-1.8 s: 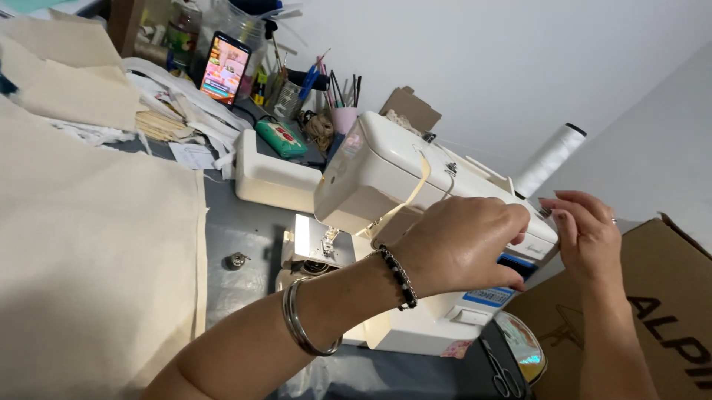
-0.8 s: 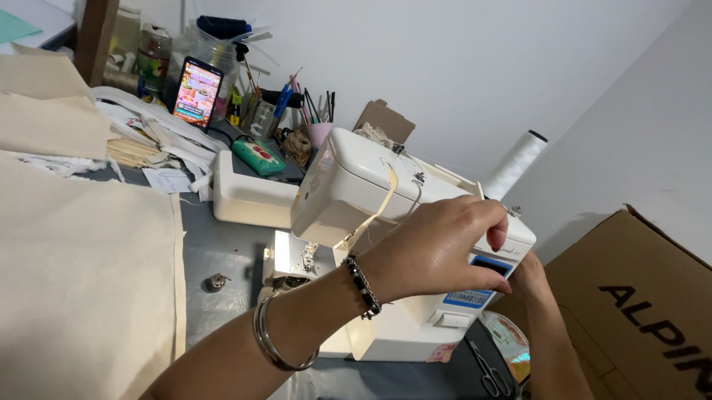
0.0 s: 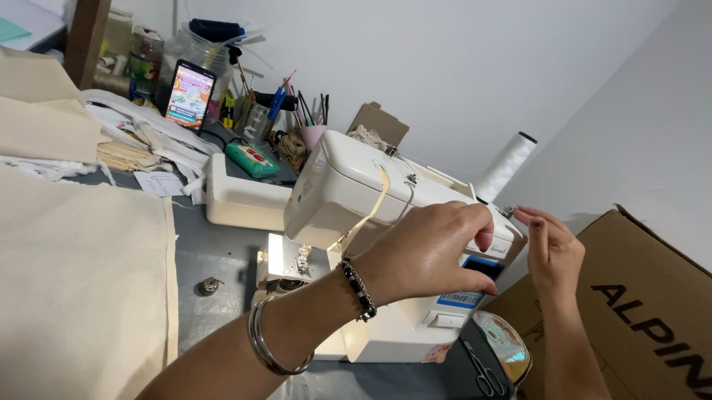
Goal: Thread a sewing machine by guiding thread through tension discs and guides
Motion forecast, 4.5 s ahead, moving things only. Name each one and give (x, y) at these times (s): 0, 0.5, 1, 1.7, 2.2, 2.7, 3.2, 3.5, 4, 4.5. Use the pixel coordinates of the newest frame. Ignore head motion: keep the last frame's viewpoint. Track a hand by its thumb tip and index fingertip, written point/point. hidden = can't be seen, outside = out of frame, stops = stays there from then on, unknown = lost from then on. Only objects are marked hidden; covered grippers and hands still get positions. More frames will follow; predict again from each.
left hand: (488, 286)/(482, 246) (490, 296)/(483, 255) (490, 306)/(472, 259) (491, 320)/(484, 264) (496, 320)/(490, 261) (504, 315)/(498, 252) (496, 311)/(488, 249) (497, 303)/(491, 242) (500, 306)/(501, 242) (494, 303)/(489, 245)
right hand: (534, 215)/(513, 211) (539, 209)/(511, 204) (540, 208)/(508, 206) (536, 220)/(515, 211) (541, 210)/(512, 207) (545, 207)/(510, 204) (539, 203)/(508, 203) (537, 222)/(515, 211) (551, 218)/(519, 210) (549, 213)/(518, 211)

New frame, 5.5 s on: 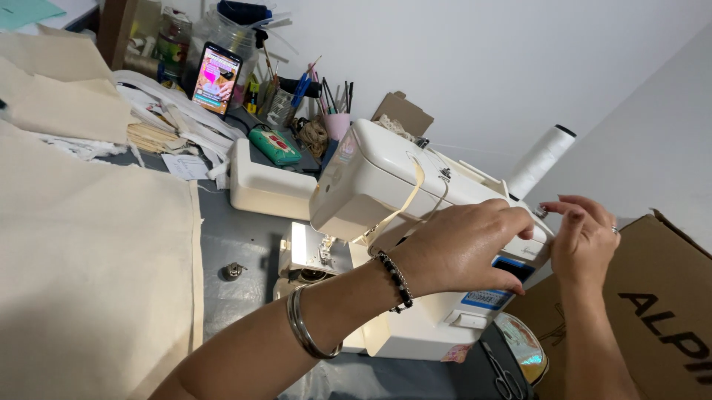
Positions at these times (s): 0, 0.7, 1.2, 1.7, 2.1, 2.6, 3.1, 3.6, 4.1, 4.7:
left hand: (522, 296)/(521, 238) (516, 278)/(509, 245) (516, 287)/(522, 237) (514, 288)/(514, 235) (515, 295)/(520, 239) (505, 285)/(514, 239) (503, 281)/(507, 247) (501, 282)/(506, 247) (509, 288)/(505, 250) (506, 286)/(513, 247)

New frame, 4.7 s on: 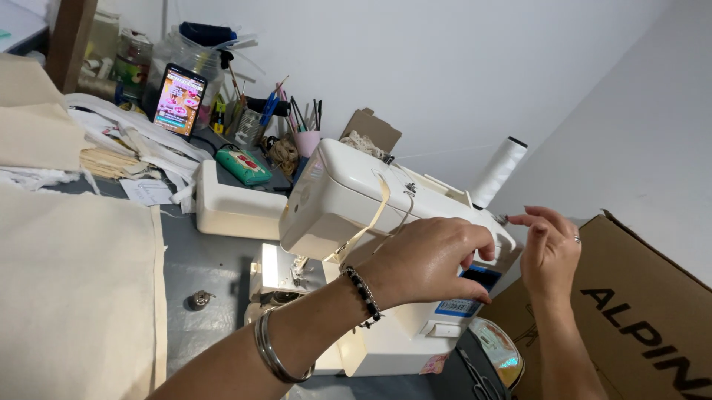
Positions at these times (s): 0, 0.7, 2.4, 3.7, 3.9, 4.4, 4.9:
left hand: (480, 299)/(485, 261) (481, 299)/(488, 251) (500, 303)/(499, 252) (484, 299)/(490, 238) (486, 300)/(492, 236) (488, 296)/(497, 239) (497, 215)/(518, 211)
right hand: (545, 218)/(511, 215) (538, 214)/(501, 213) (524, 209)/(507, 212) (527, 218)/(500, 215) (541, 211)/(504, 209) (582, 217)/(538, 201) (606, 201)/(522, 185)

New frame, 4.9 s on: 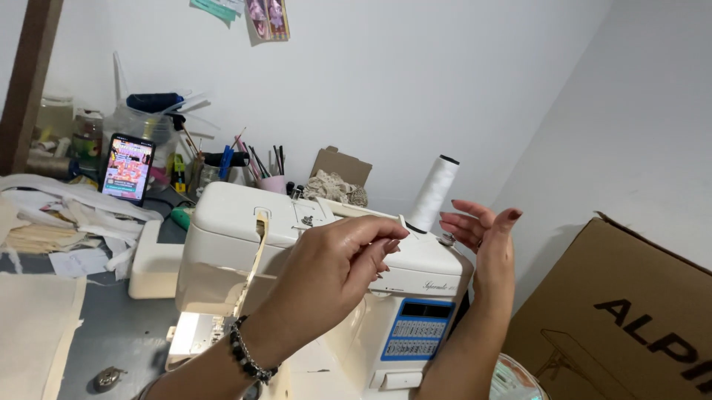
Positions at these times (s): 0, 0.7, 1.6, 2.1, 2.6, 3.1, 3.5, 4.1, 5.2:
white thread strand: (421, 236) (424, 234) (420, 233) (417, 240) (422, 248) (434, 261) (433, 261) (434, 263) (437, 258)
left hand: (381, 246)/(406, 238) (384, 243)/(404, 232) (379, 241)/(400, 231) (387, 253)/(400, 239) (393, 273)/(411, 265) (385, 312)/(424, 290) (379, 311)/(424, 287) (387, 311)/(421, 297) (396, 302)/(428, 281)
right hand: (522, 211)/(452, 205) (535, 223)/(463, 213) (489, 231)/(449, 222) (493, 238)/(453, 231) (489, 238)/(458, 240) (485, 235)/(455, 230) (483, 239)/(451, 232) stops

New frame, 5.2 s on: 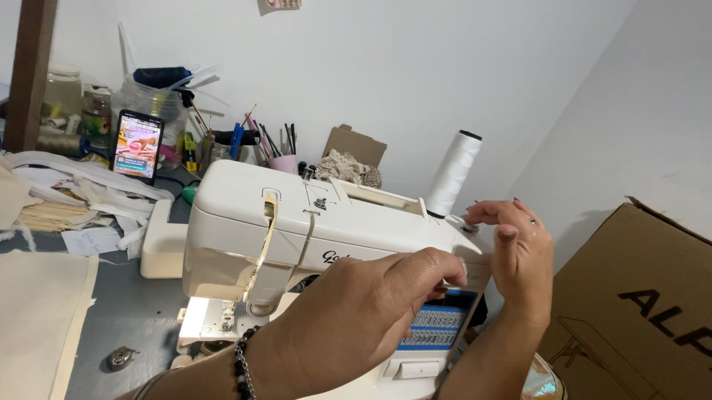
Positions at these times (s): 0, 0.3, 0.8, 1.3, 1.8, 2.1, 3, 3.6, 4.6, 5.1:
left hand: (418, 296)/(455, 275) (416, 290)/(449, 279) (446, 317)/(440, 295) (447, 321)/(430, 311) (446, 320)/(427, 312) (446, 321)/(425, 310) (442, 327)/(426, 315) (449, 366)/(427, 342) (453, 368)/(434, 338) (449, 358)/(433, 331)
right hand: (511, 227)/(471, 218) (522, 229)/(484, 218) (515, 225)/(480, 217) (509, 222)/(474, 216) (502, 221)/(469, 218) (515, 227)/(484, 225) (499, 219)/(466, 216) (502, 221)/(468, 216) (504, 221)/(470, 217) (512, 226)/(478, 220)

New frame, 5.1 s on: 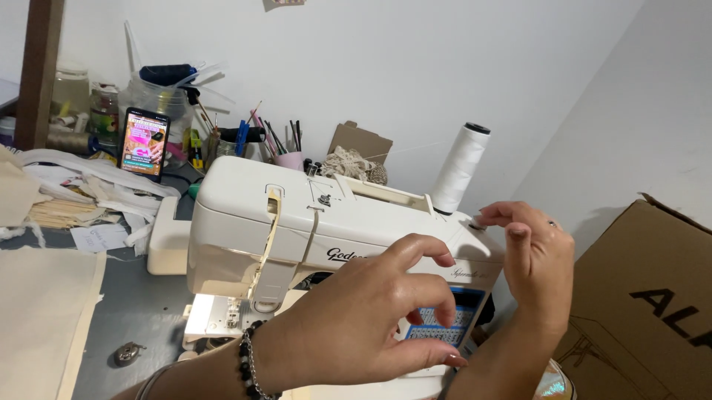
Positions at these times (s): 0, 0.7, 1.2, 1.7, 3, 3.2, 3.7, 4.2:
left hand: (455, 360)/(438, 332) (454, 358)/(437, 331) (451, 354)/(437, 323) (449, 350)/(435, 322) stops
right hand: (520, 224)/(485, 218) (513, 218)/(477, 215) (515, 221)/(483, 217) (517, 221)/(490, 223) (514, 220)/(482, 217) (513, 213)/(485, 214) stops

